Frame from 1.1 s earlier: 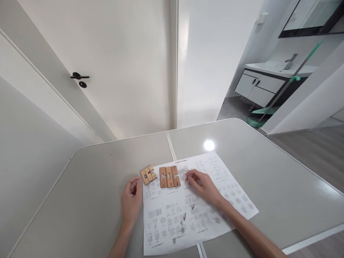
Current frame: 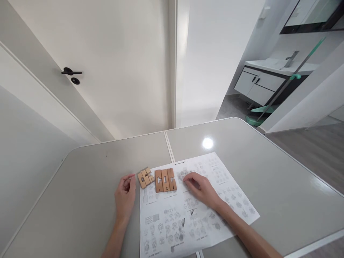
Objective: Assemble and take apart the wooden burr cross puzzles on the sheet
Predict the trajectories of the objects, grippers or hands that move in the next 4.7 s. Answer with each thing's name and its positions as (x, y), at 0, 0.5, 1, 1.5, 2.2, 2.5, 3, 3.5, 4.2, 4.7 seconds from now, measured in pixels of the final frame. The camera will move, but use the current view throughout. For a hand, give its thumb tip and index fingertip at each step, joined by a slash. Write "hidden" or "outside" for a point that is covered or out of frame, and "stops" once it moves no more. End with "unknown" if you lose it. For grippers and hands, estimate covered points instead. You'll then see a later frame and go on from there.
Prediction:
light wooden notched piece: (141, 180) (141, 180) (141, 180) (141, 180) (141, 180) (143, 182) (142, 183) (141, 185) (174, 214) (167, 212)
light wooden notched piece: (146, 178) (146, 178) (146, 178) (146, 178) (146, 177) (146, 179) (146, 180) (144, 182) (180, 214) (180, 214)
light wooden notched piece: (150, 175) (150, 175) (150, 175) (150, 175) (150, 175) (150, 175) (149, 177) (150, 178) (191, 201) (197, 200)
left hand: (135, 177)/(135, 178) (137, 178)/(137, 178) (138, 178)/(137, 178) (137, 179)/(137, 178) (145, 181)/(140, 176) (152, 182)/(145, 169) (152, 182)/(145, 170) (150, 186)/(143, 173) (187, 226)/(183, 198) (177, 226)/(169, 200)
right hand: (188, 181)/(184, 183) (189, 180)/(185, 182) (193, 183)/(189, 185) (194, 182)/(191, 185) (193, 182)/(190, 186) (192, 183)/(191, 187) (192, 183)/(190, 187) (187, 190)/(184, 193) (188, 208)/(189, 208) (196, 210)/(198, 212)

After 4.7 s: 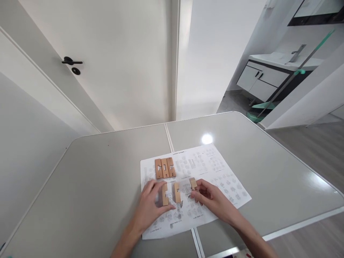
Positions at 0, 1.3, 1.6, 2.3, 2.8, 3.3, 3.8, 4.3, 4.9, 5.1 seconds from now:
light wooden notched piece: (165, 195) (178, 185) (179, 189) (175, 194) (174, 190) (172, 192) (167, 193) (160, 186) (167, 183) (170, 181)
light wooden notched piece: (177, 192) (177, 192) (177, 192) (177, 192) (177, 192) (177, 192) (177, 192) (178, 193) (184, 183) (187, 178)
light wooden notched piece: (193, 184) (175, 183) (175, 184) (175, 186) (172, 185) (170, 187) (165, 187) (158, 182) (165, 179) (168, 177)
left hand: (174, 207)/(167, 185) (186, 196)/(179, 171) (186, 203)/(181, 176) (172, 182)/(179, 181) (181, 202)/(174, 179) (179, 205)/(174, 183) (173, 203)/(166, 182) (166, 193)/(159, 177) (173, 191)/(166, 172) (177, 189)/(170, 171)
right hand: (191, 192)/(193, 194) (181, 184)/(182, 182) (182, 181)/(183, 179) (177, 183)/(178, 187) (176, 186)/(176, 185) (175, 188)/(175, 188) (174, 188)/(173, 182) (175, 205)/(175, 183) (186, 186)/(181, 184) (190, 184)/(184, 179)

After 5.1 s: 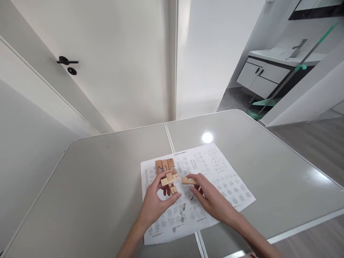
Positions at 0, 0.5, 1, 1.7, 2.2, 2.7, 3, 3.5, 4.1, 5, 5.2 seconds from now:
light wooden notched piece: (171, 183) (174, 184) (178, 191) (178, 190) (182, 194) (188, 183) (210, 157) (211, 151) (215, 152) stops
light wooden notched piece: (189, 181) (184, 185) (180, 187) (179, 185) (183, 191) (189, 181) (211, 156) (211, 149) (215, 151) stops
light wooden notched piece: (169, 179) (172, 180) (174, 185) (176, 184) (178, 192) (185, 182) (210, 156) (210, 151) (215, 152) stops
brown C-notched wooden slat: (159, 167) (159, 167) (159, 167) (159, 167) (159, 167) (159, 167) (159, 167) (160, 172) (161, 176) (157, 179) (157, 178)
brown slotted wooden slat: (165, 166) (165, 166) (165, 166) (165, 166) (165, 166) (165, 166) (165, 166) (165, 166) (165, 172) (163, 174) (161, 173)
left hand: (179, 192)/(171, 173) (181, 195)/(176, 173) (184, 201)/(182, 177) (183, 203)/(181, 179) (186, 209)/(186, 182) (184, 203)/(178, 171) (166, 182)/(161, 166) (173, 181)/(165, 159) (172, 185)/(164, 161) (169, 186)/(164, 162) (169, 185)/(165, 165)
right hand: (193, 187)/(186, 181) (188, 188)/(182, 186) (187, 192)/(178, 189) (185, 188)/(186, 189) (187, 187)/(191, 206) (193, 180)/(196, 202) (216, 157)/(220, 173) (214, 151)/(223, 162) (207, 166)/(213, 175) (174, 176)/(172, 168) (173, 178)/(174, 173)

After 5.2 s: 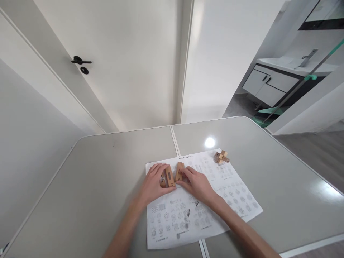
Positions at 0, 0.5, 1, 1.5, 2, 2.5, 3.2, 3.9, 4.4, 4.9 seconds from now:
brown slotted wooden slat: (169, 176) (166, 174) (174, 187) (178, 197) (179, 209) (180, 206) (181, 210) (163, 205) (135, 208) (143, 208)
brown C-notched wooden slat: (180, 172) (184, 188) (187, 198) (189, 204) (188, 212) (183, 206) (184, 207) (167, 204) (143, 205) (151, 213)
left hand: (175, 188)/(171, 167) (154, 176)/(165, 166) (162, 196)/(171, 174) (172, 215)/(173, 180) (174, 231)/(175, 187) (180, 236)/(173, 188) (181, 245)/(173, 189) (157, 201)/(166, 194) (134, 203)/(146, 200) (142, 200)/(152, 208)
right hand: (179, 181)/(180, 176) (188, 194)/(185, 189) (189, 190)/(189, 199) (192, 196)/(190, 201) (193, 202)/(192, 204) (195, 197)/(186, 200) (188, 203)/(181, 205) (173, 209)/(168, 205) (160, 186)/(164, 183) (167, 186)/(169, 184)

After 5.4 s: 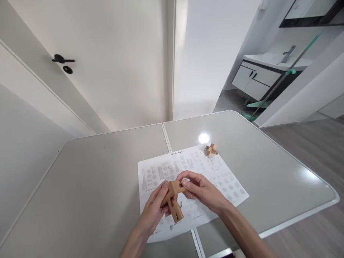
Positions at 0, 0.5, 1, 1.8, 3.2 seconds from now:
brown C-notched wooden slat: (178, 186) (183, 185) (178, 193) (177, 203) (218, 163)
brown slotted wooden slat: (167, 196) (173, 192) (178, 194) (179, 205) (218, 162)
brown C-notched wooden slat: (175, 209) (179, 205) (180, 208) (176, 215) (219, 164)
left hand: (169, 184)/(173, 192) (176, 177)/(177, 190) (176, 177)/(184, 184) (179, 180)/(187, 191) (138, 171)/(139, 174)
right hand: (182, 181)/(177, 185) (192, 181)/(189, 185) (184, 191)/(185, 193) (185, 204)/(189, 204) (223, 171)/(219, 174)

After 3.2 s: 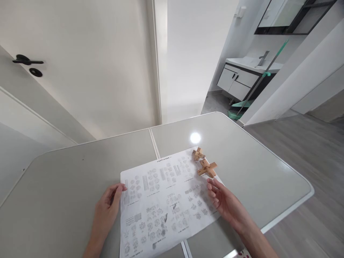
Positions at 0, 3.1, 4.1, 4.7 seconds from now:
light wooden notched piece: (198, 154) (198, 154) (197, 156) (159, 178)
light wooden notched piece: (198, 153) (198, 153) (197, 155) (159, 179)
light wooden notched piece: (198, 154) (198, 154) (197, 156) (159, 177)
left hand: (122, 187)/(124, 190) (124, 194)/(120, 191) (124, 199)/(122, 194) (158, 189)/(155, 173)

